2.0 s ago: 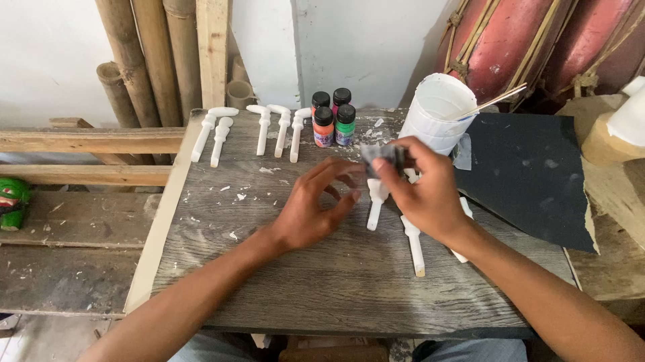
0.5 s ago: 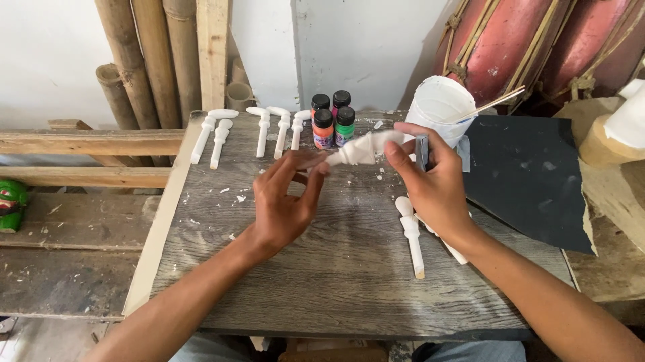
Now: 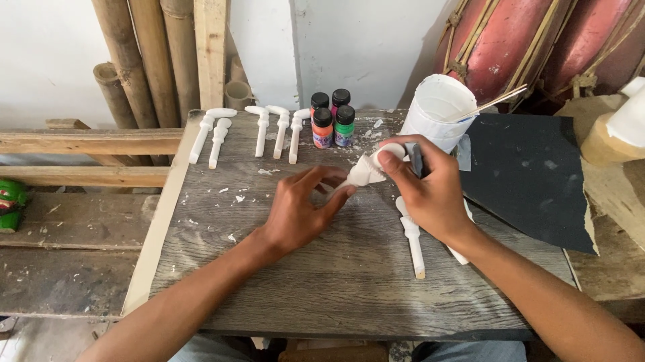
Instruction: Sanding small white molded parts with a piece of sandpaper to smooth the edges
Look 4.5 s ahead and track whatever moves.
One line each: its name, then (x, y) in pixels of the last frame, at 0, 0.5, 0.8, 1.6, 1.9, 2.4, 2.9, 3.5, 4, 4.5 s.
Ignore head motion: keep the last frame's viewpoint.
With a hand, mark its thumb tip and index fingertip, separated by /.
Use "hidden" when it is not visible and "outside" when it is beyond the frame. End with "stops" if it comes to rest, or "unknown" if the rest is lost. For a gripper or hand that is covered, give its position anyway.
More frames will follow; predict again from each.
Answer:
white molded hand-shaped part: (365, 173) (347, 186) (347, 183) (344, 195) (347, 199) (351, 206) (351, 206) (348, 206) (345, 196) (338, 186)
small folded gray sandpaper: (415, 158) (393, 159) (399, 166) (380, 187) (376, 184) (385, 177) (388, 185) hidden hidden (412, 174)
left hand: (353, 190)/(347, 175) (352, 199)/(350, 169) (352, 198)/(350, 158) (366, 216)/(351, 185) (363, 218)/(352, 191) (366, 222)/(358, 194) (373, 218)/(361, 194) (365, 216)/(357, 190) (362, 206)/(351, 181) (353, 196)/(341, 170)
right hand: (383, 152)/(383, 143) (394, 166)/(378, 151) (387, 167)/(385, 153) (364, 185)/(369, 150) (363, 191)/(354, 162) (377, 172)/(358, 170) (371, 180)/(351, 162) (374, 182)/(355, 169) (391, 161)/(366, 155) (410, 139)/(402, 181)

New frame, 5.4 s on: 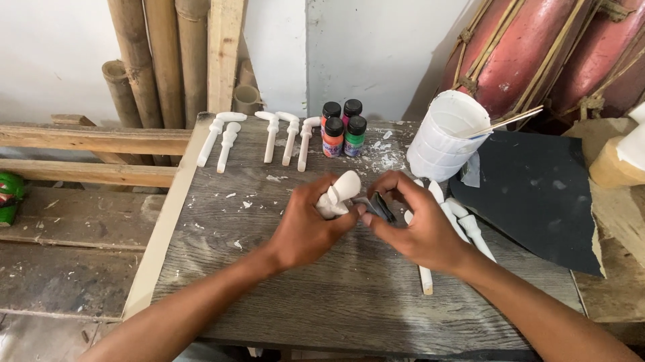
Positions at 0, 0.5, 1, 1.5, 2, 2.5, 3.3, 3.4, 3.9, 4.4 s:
white molded hand-shaped part: (334, 200) (320, 188) (321, 188) (329, 193) (355, 209) (357, 212) (352, 199) (354, 200) (358, 212) (360, 215)
small folded gray sandpaper: (378, 207) (377, 194) (370, 196) (388, 188) (399, 196) (399, 201) (411, 184) (413, 190) (398, 203) (397, 207)
left hand: (363, 211)/(359, 202) (357, 193)/(347, 187) (368, 198)/(359, 178) (363, 208)/(357, 189) (367, 220)/(373, 197) (371, 224)/(383, 202) (363, 209)/(371, 195) (365, 209)/(373, 194) (373, 222)/(385, 203) (379, 222)/(381, 208)
right hand: (363, 215)/(371, 199) (378, 196)/(386, 192) (379, 198)/(378, 212) (386, 190)/(379, 181) (379, 197)/(390, 187) (382, 201)/(375, 184) (402, 183)/(386, 181) (393, 191)/(383, 179) (383, 200)/(371, 182) (378, 204)/(369, 185)

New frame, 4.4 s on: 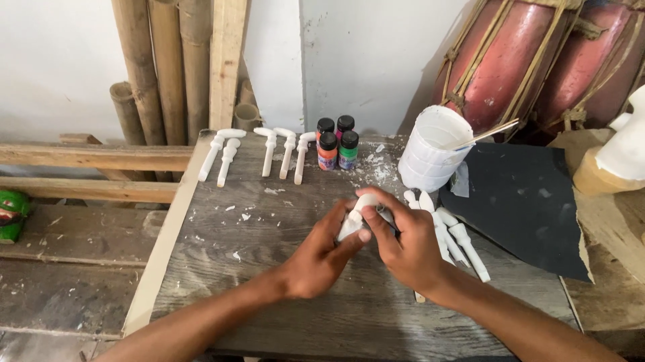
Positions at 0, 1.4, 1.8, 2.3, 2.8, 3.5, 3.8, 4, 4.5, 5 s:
small folded gray sandpaper: (385, 215) (389, 211) (387, 215) (396, 207) (396, 204) (398, 209) (392, 216) (394, 208) (386, 216) (394, 212)
left hand: (369, 230)/(371, 217) (370, 232)/(374, 218) (370, 235)/(373, 223) (373, 239)/(380, 221) (372, 240)/(380, 205) (372, 242)/(369, 223) (363, 240)/(362, 215) (359, 237)/(359, 215) (344, 234)/(358, 210) (342, 234)/(360, 209)
right hand: (368, 213)/(360, 195) (374, 207)/(360, 195) (372, 213)/(363, 197) (384, 203)/(366, 204) (384, 199)/(366, 208) (381, 208)/(363, 206) (372, 214)/(364, 205) (373, 205)/(362, 206) (364, 218)/(359, 206) (374, 204)/(363, 209)

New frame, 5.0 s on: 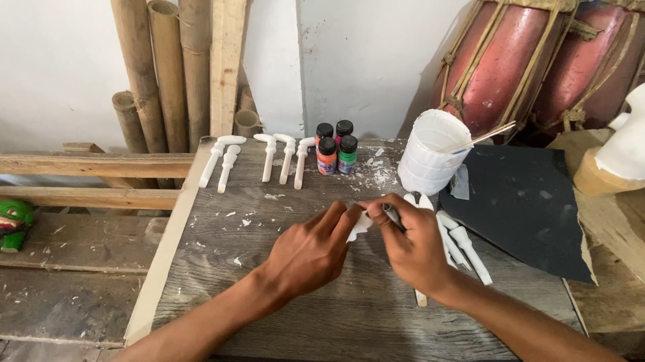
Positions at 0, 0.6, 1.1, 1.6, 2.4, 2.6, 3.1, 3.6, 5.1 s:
white molded hand-shaped part: (358, 226) (345, 222) (347, 222) (350, 223) (351, 225) (349, 224) (346, 225) (348, 227) (343, 225)
small folded gray sandpaper: (391, 213) (381, 214) (380, 210) (375, 217) (379, 214) (379, 214) (385, 214) (391, 213) (397, 207)
left hand: (340, 235)/(357, 210) (356, 237)/(350, 211) (353, 229)/(345, 217) (350, 230)/(345, 213) (354, 230)/(350, 213) (353, 232)/(346, 215) (355, 231)/(350, 210) (358, 237)/(355, 211) (358, 235)/(355, 226)
right hand: (371, 205)/(360, 210) (356, 212)/(359, 215) (364, 209)/(361, 214) (362, 214)/(362, 205) (369, 208)/(365, 211) (369, 211)/(362, 208) (359, 206)/(353, 205) (371, 198)/(358, 207) (384, 198)/(380, 224)

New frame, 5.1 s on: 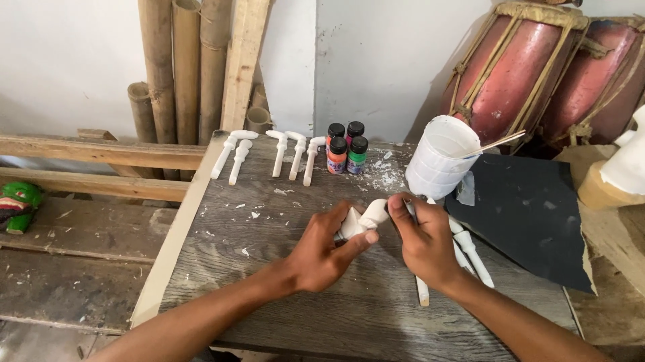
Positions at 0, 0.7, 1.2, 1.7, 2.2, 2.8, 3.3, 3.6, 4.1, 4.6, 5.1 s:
white molded hand-shaped part: (356, 222) (366, 229) (361, 231) (362, 230) (362, 232) (360, 231) (367, 244) (360, 224) (362, 228) (363, 220) (366, 219)
small folded gray sandpaper: (409, 208) (393, 213) (393, 210) (392, 214) (398, 211) (396, 215) (404, 218) (404, 220) (409, 212) (406, 209) (399, 213)
left hand: (371, 233)/(368, 225) (367, 220)/(364, 233) (357, 206)/(374, 229) (359, 209)/(372, 233) (359, 209)/(375, 240) (358, 210)/(374, 239) (381, 256)/(389, 216) (373, 240)/(362, 219) (373, 241)/(357, 217) (366, 230)/(360, 209) (362, 225)/(359, 207)
right hand: (397, 198)/(392, 224) (375, 211)/(365, 200) (374, 212)/(367, 197) (375, 211)/(368, 197) (384, 205)/(370, 201) (374, 214)/(367, 200) (385, 211)/(367, 221) (382, 213)/(376, 221) (394, 200)/(395, 229) (386, 200)/(373, 209) (383, 208)/(372, 215)

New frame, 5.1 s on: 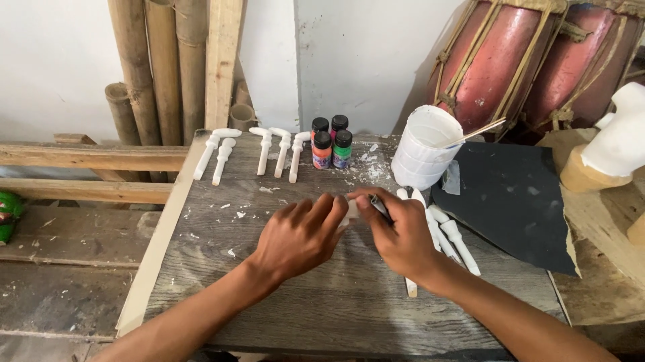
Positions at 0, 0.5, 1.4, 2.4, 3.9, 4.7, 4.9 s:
white molded hand-shaped part: (348, 213) (318, 198) (310, 191) (302, 185) (308, 189) (310, 190) (315, 195)
small folded gray sandpaper: (379, 206) (395, 196) (362, 199) (352, 192) (346, 202) (347, 204) (346, 208)
left hand: (344, 220)/(340, 201) (337, 209)/(329, 194) (341, 196)/(334, 201) (332, 185)/(327, 195) (344, 207)/(328, 190) (349, 203)/(335, 187) (352, 210)/(341, 197)
right hand: (362, 201)/(352, 209) (393, 166)/(376, 201) (363, 203)/(359, 195) (352, 212)/(360, 166) (334, 215)/(328, 195) (349, 204)/(346, 205) (348, 209)/(347, 204)

